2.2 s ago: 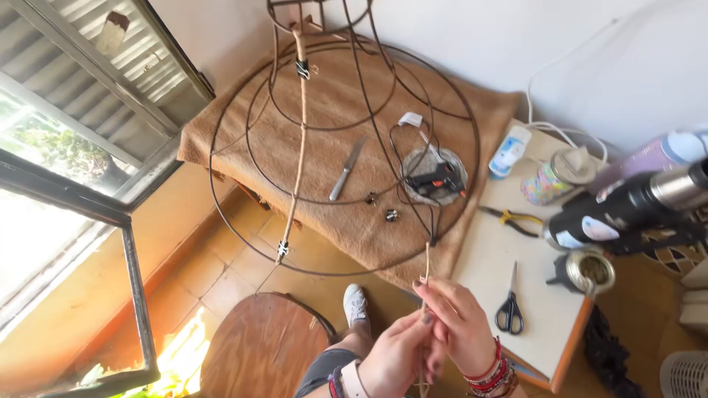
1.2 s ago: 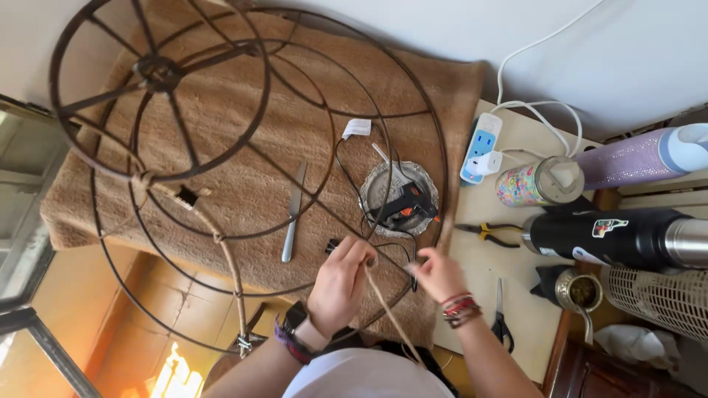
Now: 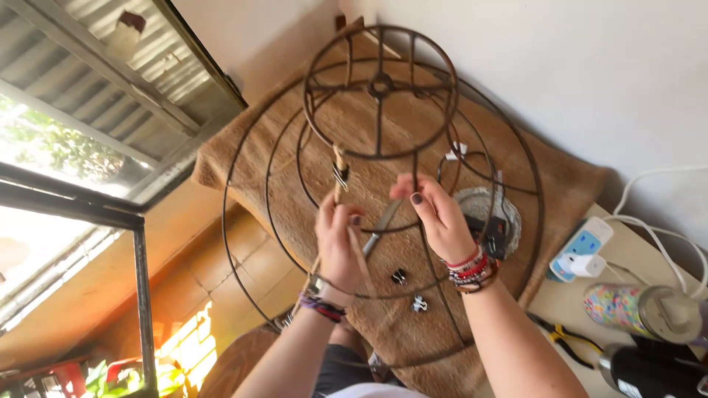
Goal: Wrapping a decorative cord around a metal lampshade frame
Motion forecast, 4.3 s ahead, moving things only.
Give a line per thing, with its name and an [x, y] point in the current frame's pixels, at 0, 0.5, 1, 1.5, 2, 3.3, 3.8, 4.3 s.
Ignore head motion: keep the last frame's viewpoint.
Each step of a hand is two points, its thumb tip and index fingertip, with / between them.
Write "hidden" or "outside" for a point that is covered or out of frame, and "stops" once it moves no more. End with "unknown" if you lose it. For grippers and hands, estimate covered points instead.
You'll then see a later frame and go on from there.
metal lampshade frame: [382, 182] [388, 167] [388, 180] [387, 172] stops
long beige cord: [363, 265] [320, 244] [289, 245] [289, 263] [263, 200] [319, 206] [202, 187] [210, 169]
black binder clip: [341, 175] [341, 175] [341, 175] [341, 175] [341, 175] [341, 175] [341, 175] [315, 155]
left hand: [353, 216]/[359, 214] [313, 180]/[332, 187] [306, 147]/[312, 159] [333, 214]/[342, 228] [289, 177]/[328, 188] [346, 141]/[355, 137] [245, 160]/[253, 152] [258, 156]/[266, 145]
right hand: [413, 193]/[398, 179] [398, 181]/[380, 203] [352, 188]/[339, 205] [352, 230]/[360, 213] [335, 195]/[339, 201] [362, 171]/[359, 160] [300, 165]/[318, 141] [298, 165]/[307, 180]

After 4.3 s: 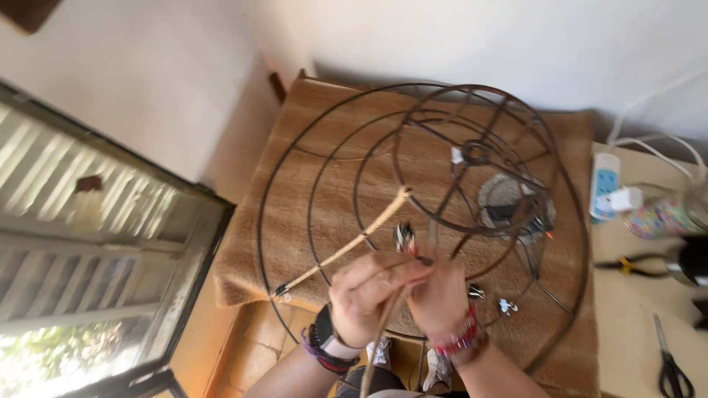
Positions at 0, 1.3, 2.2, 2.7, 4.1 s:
long beige cord: [383, 326] [503, 312] [467, 318] [463, 247] [514, 240]
black binder clip: [404, 235] hidden [564, 327] stops
left hand: [421, 285]/[424, 270] [503, 230]/[528, 216] [492, 242]/[512, 234] [432, 293]/[428, 287] [524, 316]/[523, 308]
right hand: [398, 255]/[407, 263] [500, 253]/[490, 232] [472, 237]/[464, 237] [471, 240]/[458, 231] [491, 300]/[480, 249]

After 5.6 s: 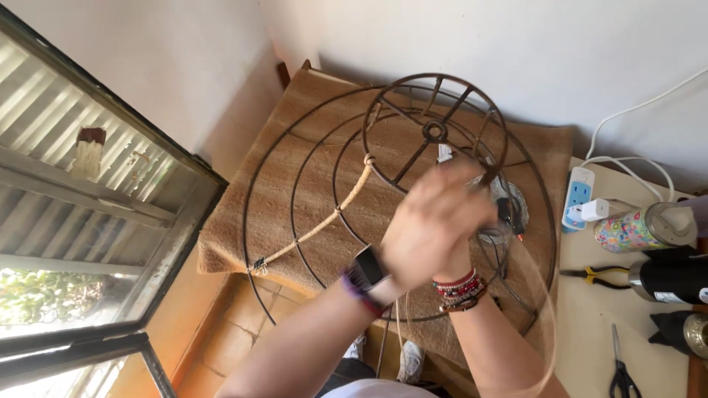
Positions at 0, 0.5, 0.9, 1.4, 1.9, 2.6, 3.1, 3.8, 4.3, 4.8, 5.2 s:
long beige cord: [531, 271] [403, 255] [450, 174] [397, 258] [533, 255] [378, 266] [353, 256] [348, 235] [404, 263] [374, 282] [412, 255]
left hand: [466, 221]/[487, 219] [320, 286]/[325, 293] [443, 254]/[440, 216] [316, 297]/[310, 298] [470, 221]/[457, 211] [323, 306]/[322, 305] [467, 243]/[473, 219] [437, 282]/[451, 253] [345, 307]/[333, 303] [437, 273]/[431, 258] [442, 276]/[464, 255]
right hand: [407, 214]/[420, 220] [427, 218]/[414, 225] [414, 224]/[414, 216] [426, 214]/[418, 223] [419, 225]/[406, 217] [422, 217]/[410, 222] [464, 239]/[438, 209] [423, 232]/[413, 230] [422, 214]/[415, 232] [416, 218]/[411, 232] [424, 225]/[416, 229]

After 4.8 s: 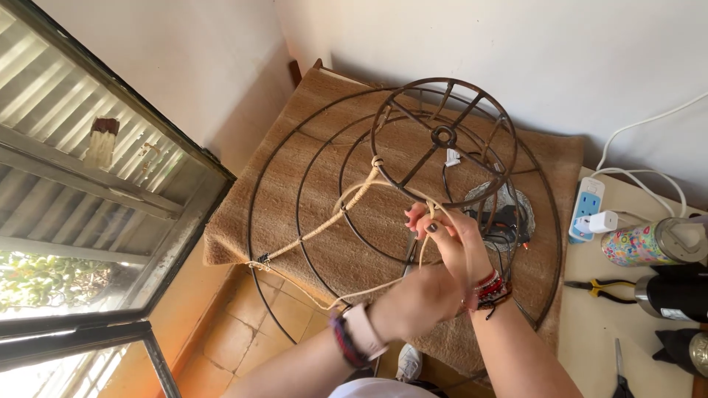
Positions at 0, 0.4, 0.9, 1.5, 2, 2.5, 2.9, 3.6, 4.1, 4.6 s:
long beige cord: [382, 285] [421, 260] [375, 265] [442, 245] [420, 244] [401, 254] [414, 256] [417, 287] [413, 272] [425, 301]
left hand: [446, 279]/[440, 265] [452, 283]/[474, 263] [385, 330]/[374, 325] [439, 206]/[456, 201] [433, 202]/[437, 197] [427, 203]/[435, 203] [382, 256]/[401, 245] [286, 242]/[284, 241] [328, 201]/[324, 211] [368, 241]/[379, 235]
right hand: [427, 224]/[421, 237] [434, 231]/[426, 235] [427, 222]/[420, 241] [447, 229]/[440, 246] [450, 200]/[439, 220] [416, 172]/[423, 186] [453, 237]/[440, 227] [446, 218]/[426, 219] [446, 217]/[427, 220] [439, 223]/[420, 224]

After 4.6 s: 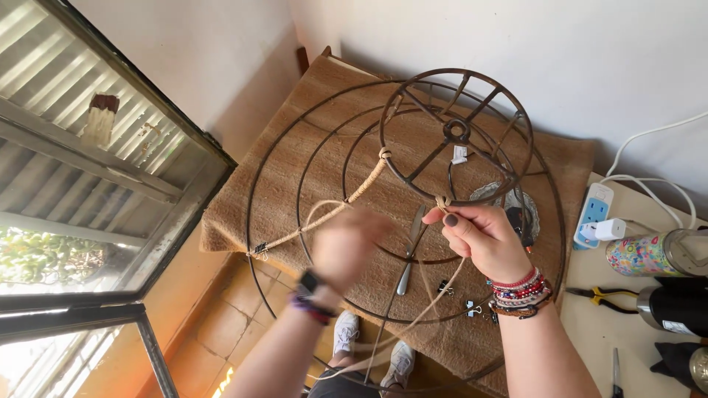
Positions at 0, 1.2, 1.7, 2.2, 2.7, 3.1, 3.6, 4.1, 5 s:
long beige cord: [426, 298] [409, 266] [389, 277] [425, 278] [430, 292] [454, 286] [425, 261] [421, 279] [422, 295]
left hand: [371, 234]/[383, 228] [430, 281]/[435, 273] [264, 259]/[263, 274] [413, 246]/[427, 225] [316, 238]/[311, 212] [417, 233]/[424, 225] [363, 289]/[336, 245] [455, 216]/[460, 196] [407, 239]/[416, 244]
right hand: [447, 219]/[426, 219] [459, 247]/[428, 236] [456, 220]/[439, 228] [462, 208]/[449, 194] [461, 203]/[442, 194] [463, 205]/[447, 195] [463, 206]/[451, 201] [495, 221]/[488, 226] [453, 232]/[448, 226]

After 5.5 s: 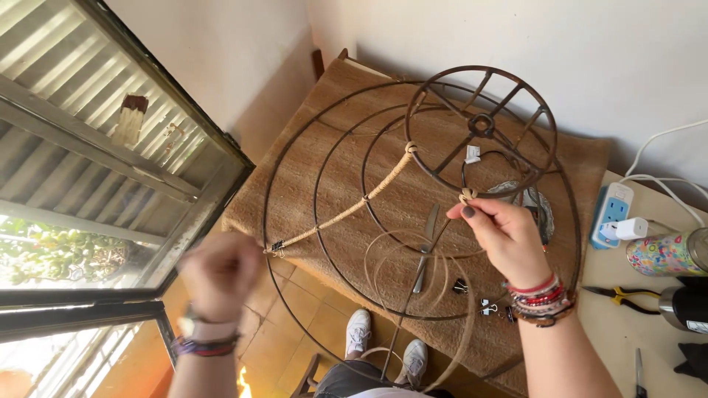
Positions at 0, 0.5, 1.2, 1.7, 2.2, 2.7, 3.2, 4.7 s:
long beige cord: [420, 276] [459, 262] [454, 263] [429, 250] [446, 267] [445, 269] [449, 253] [448, 264]
left hand: [268, 252]/[267, 272] [443, 226]/[449, 181] [435, 238]/[440, 237] [357, 276]/[335, 288] [421, 241]/[429, 214] [467, 229]/[458, 245] [451, 200]/[449, 206] [435, 315]/[434, 324]
right hand: [463, 212]/[450, 216] [483, 208]/[467, 205] [470, 208]/[465, 198] [474, 211]/[454, 204] [477, 207]/[457, 210] [477, 206]/[459, 207] [474, 211]/[459, 211] [474, 208]/[452, 212]

